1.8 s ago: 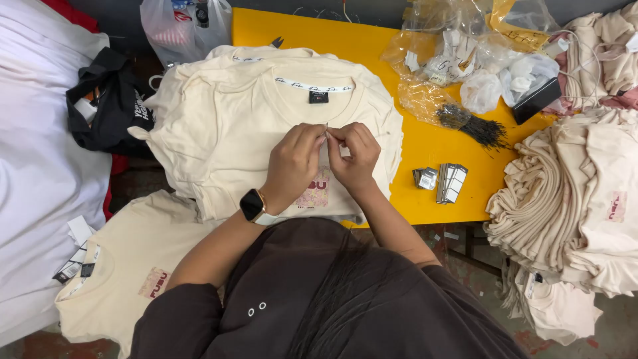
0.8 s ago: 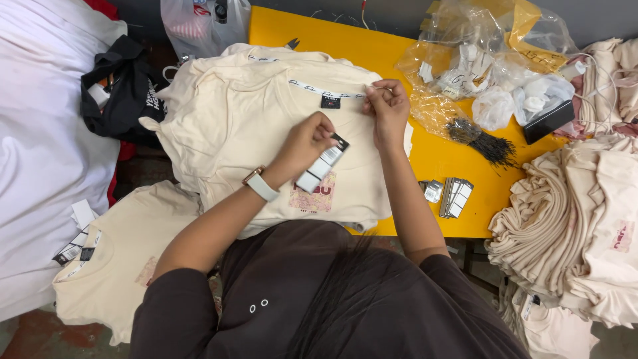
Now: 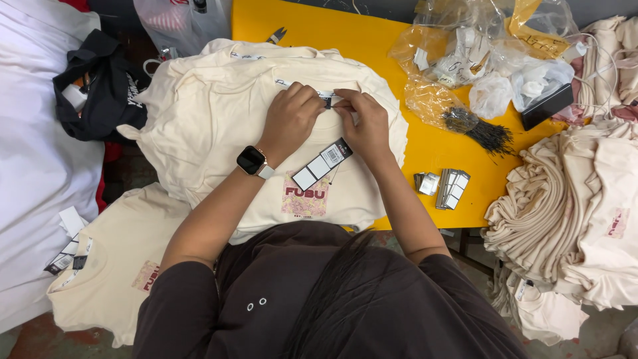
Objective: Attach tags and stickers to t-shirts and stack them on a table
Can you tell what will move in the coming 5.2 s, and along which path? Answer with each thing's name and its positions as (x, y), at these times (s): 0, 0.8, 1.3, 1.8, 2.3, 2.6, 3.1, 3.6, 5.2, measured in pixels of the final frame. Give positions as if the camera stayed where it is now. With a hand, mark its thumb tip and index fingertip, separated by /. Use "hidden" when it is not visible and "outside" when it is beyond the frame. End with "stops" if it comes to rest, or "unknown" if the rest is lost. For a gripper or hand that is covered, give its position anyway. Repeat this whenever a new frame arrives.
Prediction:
cream FUBU t-shirt: (297, 152) (291, 154) (288, 156) (291, 155) (291, 155) (291, 160) (293, 162) (294, 166) (279, 344)
long black-and-white hang tag: (322, 165) (326, 153) (329, 147) (315, 147) (313, 149) (311, 151) (314, 158) (314, 158) hidden
left hand: (322, 106)/(322, 107) (336, 150)/(345, 152) (352, 160)/(352, 166) (314, 114)/(314, 111) (307, 109)/(309, 109) (310, 115)/(313, 120) (306, 125)/(304, 133) (294, 128)/(298, 130) outside
right hand: (337, 106)/(336, 93) (344, 109)/(334, 95) (308, 111)/(312, 97) (308, 88)/(312, 83) (317, 99)/(314, 90) (317, 107)/(309, 108) (317, 124)/(308, 120) (329, 125)/(325, 104) (488, 184)/(513, 165)

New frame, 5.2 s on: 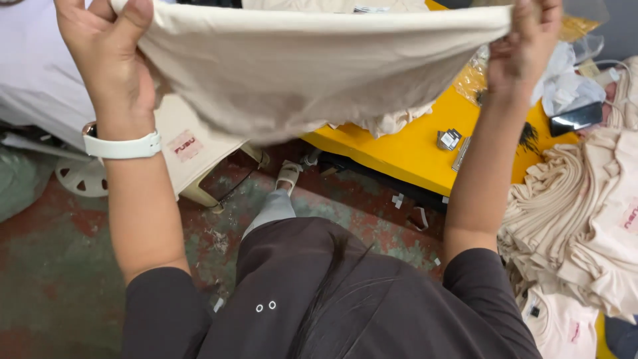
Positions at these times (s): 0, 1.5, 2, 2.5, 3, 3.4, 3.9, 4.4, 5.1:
cream FUBU t-shirt: (314, 65) (99, 109) (218, 202) (161, 144) (147, 110) (250, 231) (167, 155) (168, 149) (179, 134)
long black-and-white hang tag: hidden hidden hidden hidden hidden hidden (167, 102) (145, 90) (145, 90)
left hand: (139, 4)/outside outside (127, 247)/(116, 238) outside outside (143, 264)/(144, 261) (50, 234)/(15, 229) (18, 178)/(21, 179) (165, 211)/(169, 213)
right hand: (508, 1)/outside outside (290, 147)/(289, 134) (271, 46)/(271, 33) outside (313, 160)/(306, 163) (275, 89)/(250, 76) (229, 45)/(222, 43) (277, 159)/(277, 158)

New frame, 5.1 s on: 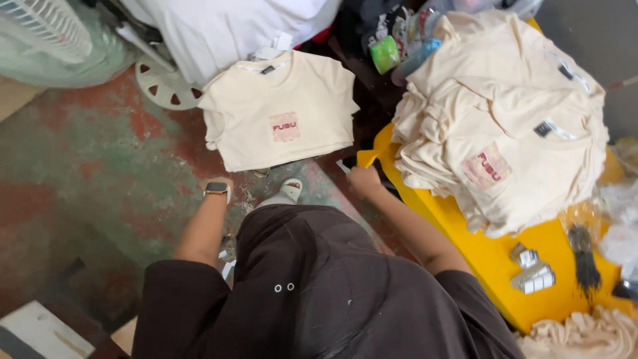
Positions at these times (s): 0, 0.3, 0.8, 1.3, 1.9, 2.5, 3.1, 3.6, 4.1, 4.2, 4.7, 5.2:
small FUBU barcode tag: hidden hidden (513, 252) (512, 253) (531, 248) (557, 262) (560, 250) (590, 235) (571, 189) (568, 180) (546, 152) hidden
long black-and-white hang tag: hidden hidden (538, 281) (538, 281) (515, 278) (547, 263) (550, 252) (577, 241) (554, 195) (552, 186) (537, 155) (510, 144)
black string tag fastener: hidden hidden hidden hidden hidden hidden (610, 302) outside (597, 198) (592, 188) (556, 155) (536, 174)
left hand: (229, 173)/(230, 174) (290, 157)/(290, 154) (460, 262)/(461, 257) (511, 253)/(507, 248) (539, 245)/(537, 244) (568, 259)/(580, 252) (572, 247)/(583, 241) (600, 234)/(609, 232) (579, 185)/(587, 178) (574, 177)/(583, 170) (552, 154)/(563, 151) (552, 178)/(537, 177)
right hand: (355, 183)/(355, 181) (384, 231)/(380, 225) (503, 257)/(527, 249) (512, 257)/(540, 249) (533, 278)/(541, 278) (558, 292)/(567, 294) (627, 303)/(632, 309) outside (595, 201)/(612, 194) (588, 188)/(609, 181) (557, 153)/(590, 151) (522, 183)/(517, 175)

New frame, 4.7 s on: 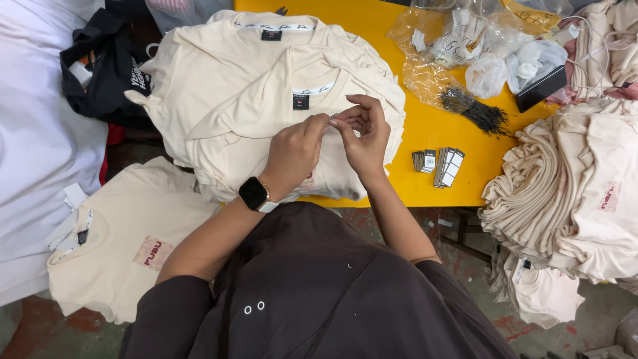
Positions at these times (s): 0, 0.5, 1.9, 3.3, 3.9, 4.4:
small FUBU barcode tag: (324, 125) hidden (306, 141) hidden (294, 124) (292, 123)
long black-and-white hang tag: (321, 132) (298, 137) (306, 160) (309, 158) (299, 146) (298, 147)
black string tag fastener: (331, 122) (333, 151) (316, 113) hidden (287, 100) (288, 101)
left hand: (324, 129)/(329, 118) (333, 164)/(326, 168) (287, 149)/(289, 104) (318, 145)/(321, 152) (282, 102)/(288, 97) (281, 101)/(290, 96)
right hand: (331, 118)/(350, 96) (340, 157)/(332, 151) (308, 105)/(314, 86) (276, 92)/(275, 88) (291, 91)/(286, 93) (292, 91)/(283, 94)

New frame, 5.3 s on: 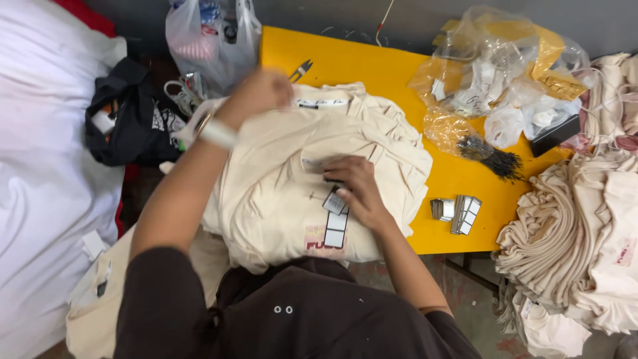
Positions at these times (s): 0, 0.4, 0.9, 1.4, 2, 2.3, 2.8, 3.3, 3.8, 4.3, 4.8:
cream FUBU t-shirt: (314, 204) (322, 188) (318, 198) (320, 199) (320, 200) (318, 200) stops
black thread snips: (300, 71) (306, 67) (317, 123) (330, 147) (320, 144) (327, 146) (326, 143) (304, 126) (268, 152) (278, 153) (286, 155)
left hand: (290, 99)/(291, 96) (309, 79)/(300, 55) (317, 131)/(316, 120) (328, 146)/(322, 140) (310, 143)/(319, 137) (322, 143)/(325, 141) (324, 144)/(325, 139) (303, 129)/(305, 119) (274, 160)/(271, 143) (280, 157)/(280, 148) (289, 156)/(289, 151)
right hand: (339, 191)/(321, 177) (316, 182)/(329, 179) (345, 152)/(339, 149) (341, 146)/(338, 146) (345, 148)/(340, 147) (344, 148)/(340, 147) (344, 148)/(340, 146) (345, 148)/(341, 148) (301, 165)/(307, 144) (308, 168)/(309, 143) (307, 167)/(309, 145)

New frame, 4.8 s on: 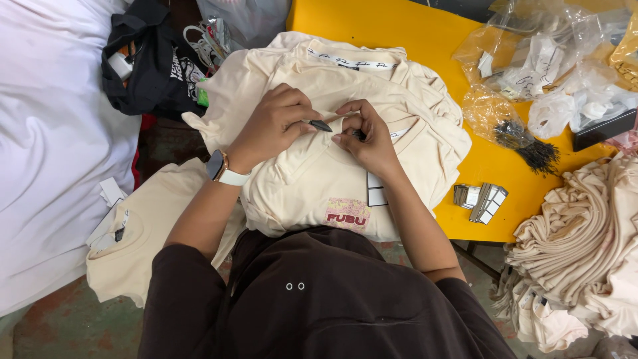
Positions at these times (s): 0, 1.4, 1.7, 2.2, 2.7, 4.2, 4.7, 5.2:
cream FUBU t-shirt: (339, 179) (358, 171) (348, 156) (384, 207) (302, 274) (210, 344) (144, 309) (183, 232)
small FUBU barcode tag: hidden (384, 152) (381, 134) (409, 243) hidden hidden hidden hidden
long black-and-white hang tag: (376, 186) (383, 159) (378, 142) (406, 205) hidden (185, 303) (201, 282) (124, 201)
left hand: (318, 126)/(319, 121) (285, 250)/(275, 211) (155, 209)/(165, 201) (223, 296)/(222, 278) unknown
right hand: (334, 140)/(339, 115) (415, 228)/(421, 229) (438, 230)/(442, 232) (545, 244)/(543, 229) (542, 269)/(590, 248) (299, 267)/(293, 257) (213, 222)/(196, 222) (276, 222)/(275, 213)

